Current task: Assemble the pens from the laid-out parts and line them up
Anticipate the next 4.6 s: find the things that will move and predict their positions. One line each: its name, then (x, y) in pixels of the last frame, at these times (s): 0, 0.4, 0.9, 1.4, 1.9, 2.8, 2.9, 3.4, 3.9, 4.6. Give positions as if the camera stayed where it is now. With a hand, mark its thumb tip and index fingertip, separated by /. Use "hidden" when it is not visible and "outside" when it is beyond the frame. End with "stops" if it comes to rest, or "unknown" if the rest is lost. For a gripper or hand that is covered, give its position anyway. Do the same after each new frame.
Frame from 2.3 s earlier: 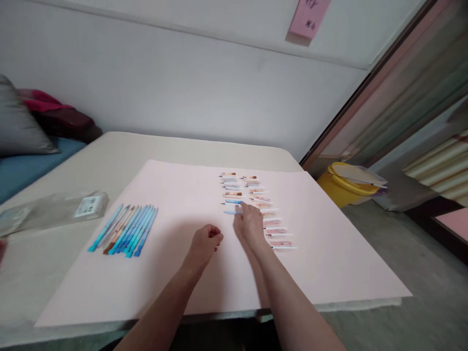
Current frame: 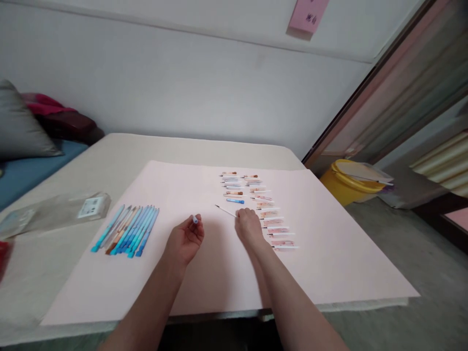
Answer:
light blue pen front barrel: (195, 220) (192, 218) (192, 218) (193, 218) (197, 218) (205, 226) (205, 226) (204, 229) (199, 228) (185, 219)
blue pen rear barrel: (235, 201) (235, 201) (235, 201) (235, 201) (235, 201) (235, 201) (235, 201) (235, 201) (232, 211) (212, 227)
white pen refill: (227, 213) (216, 222) (213, 227) (214, 228) (214, 229) (217, 233) (217, 232) (215, 233) (209, 231) (199, 222)
left hand: (194, 218)/(195, 215) (191, 217)/(190, 215) (189, 216)/(190, 215) (190, 215)/(190, 214) (197, 214)/(196, 214) (205, 222)/(205, 224) (204, 223)/(203, 224) (201, 226)/(199, 227) (196, 225)/(194, 226) (183, 216)/(182, 217)
right hand: (241, 217)/(238, 217) (238, 226)/(234, 231) (234, 233)/(230, 238) (234, 235)/(229, 240) (228, 237)/(224, 243) (222, 234)/(221, 238) (220, 235)/(219, 235) (241, 212)/(241, 200) (236, 214)/(236, 211) (226, 230)/(220, 230)

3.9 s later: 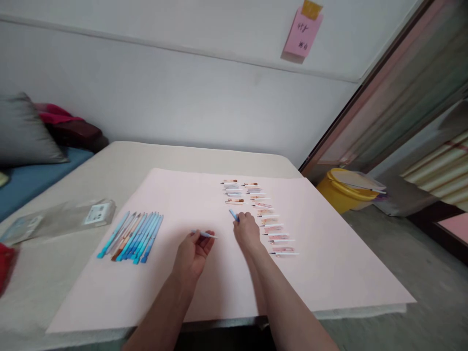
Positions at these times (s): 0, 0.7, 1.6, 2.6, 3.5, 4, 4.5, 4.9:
light blue pen front barrel: (203, 234) (190, 225) (195, 223) stops
blue pen rear barrel: (235, 217) (220, 232) (217, 235) (219, 237) (217, 238) stops
white pen refill: (214, 237) (203, 228) hidden hidden hidden hidden hidden hidden
left hand: (201, 232)/(199, 232) (188, 223)/(187, 223) (197, 220)/(195, 222) (199, 219)/(199, 222) (200, 224)/(197, 220) stops
right hand: (238, 221)/(238, 217) (230, 236)/(224, 236) (226, 239)/(222, 242) (225, 241)/(222, 244) (223, 242)/(219, 246) stops

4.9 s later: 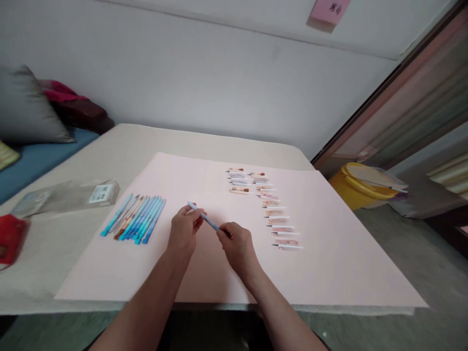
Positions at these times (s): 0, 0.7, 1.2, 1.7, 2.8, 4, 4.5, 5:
light blue pen front barrel: (198, 212) (196, 212) (199, 212) (199, 210) (165, 205) (164, 211) stops
blue pen rear barrel: (215, 227) (214, 228) (216, 228) (213, 233) hidden (153, 233) stops
cream pen front barrel: (239, 193) (239, 193) (239, 193) (239, 193) (239, 193) (239, 193) (237, 194) (225, 211)
white pen refill: (235, 191) (235, 191) (235, 191) (235, 191) (235, 191) (235, 191) (236, 191) (223, 207)
left hand: (202, 208)/(198, 204) (201, 206)/(196, 209) (202, 209)/(196, 203) (202, 208)/(199, 204) (162, 218)/(161, 218) (218, 222)/(216, 223) (219, 220)/(218, 222) (212, 217)/(211, 216)
right hand: (222, 231)/(218, 235) (221, 231)/(218, 235) (223, 232)/(220, 237) (216, 235)/(216, 239) (223, 226)/(219, 232) (242, 210)/(242, 204) (244, 199)/(246, 193) (231, 216)/(231, 216)

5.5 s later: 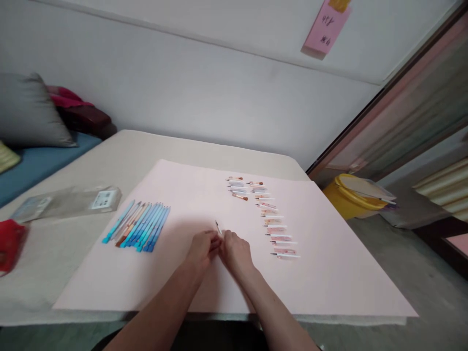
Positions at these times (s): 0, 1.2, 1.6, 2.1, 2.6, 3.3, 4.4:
cream pen front barrel: (219, 234) (199, 219) (203, 220) (206, 221) (212, 227) (219, 232) (208, 224)
white pen refill: (219, 229) (219, 232) (218, 233) (220, 233) (224, 236) (225, 237) (222, 233)
left hand: (220, 234)/(216, 235) (197, 216)/(196, 215) (202, 216)/(200, 218) (206, 217)/(203, 218) (211, 221)/(208, 223) (218, 227)/(217, 229) (209, 222)/(206, 225)

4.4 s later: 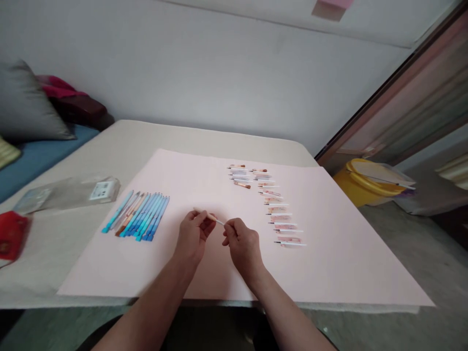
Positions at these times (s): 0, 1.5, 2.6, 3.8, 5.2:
cream pen front barrel: (205, 214) (201, 215) (190, 208) (194, 208) (195, 206)
white pen refill: (220, 222) (214, 223) (204, 212) hidden hidden
peach pen rear barrel with brown end: (243, 185) (243, 185) (231, 202) (219, 223) (220, 224)
left hand: (207, 211)/(204, 214) (206, 212)/(204, 215) (190, 203)/(187, 206) (198, 204)/(199, 208) (199, 204)/(200, 205)
right hand: (229, 225)/(225, 230) (222, 224)/(218, 230) (235, 206)/(233, 207) (227, 227)/(223, 228) (226, 227)/(224, 230)

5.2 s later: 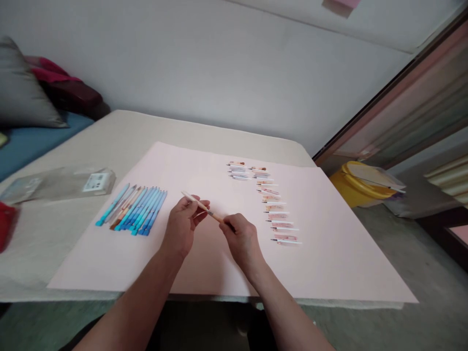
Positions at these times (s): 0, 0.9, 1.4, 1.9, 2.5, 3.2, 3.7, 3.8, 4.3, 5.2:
cream pen front barrel: (195, 201) (190, 202) (186, 201) (190, 203) (193, 204) (185, 203) (202, 207) (202, 207) (184, 199) (186, 201)
white pen refill: hidden hidden hidden hidden hidden (202, 210) (212, 220) (213, 219) (208, 217) (210, 213)
peach pen rear barrel with brown end: (219, 219) (215, 220) (212, 220) (214, 222) (216, 221) (230, 217) (222, 216) stops
left hand: (198, 199)/(199, 200) (197, 198)/(198, 202) (193, 197)/(194, 201) (197, 199)/(197, 203) (202, 201)/(203, 204) (191, 199)/(189, 201) (209, 206)/(208, 209) (209, 206)/(208, 209) (192, 196)/(191, 201) (184, 199)/(185, 196)
right hand: (224, 224)/(222, 226) (220, 229)/(218, 220) (221, 228)/(219, 221) (219, 229)/(215, 225) (223, 226)/(220, 229) (237, 221)/(235, 222) (217, 223)/(215, 232) (218, 225)/(217, 234) (220, 227)/(219, 236) (224, 225)/(220, 230)

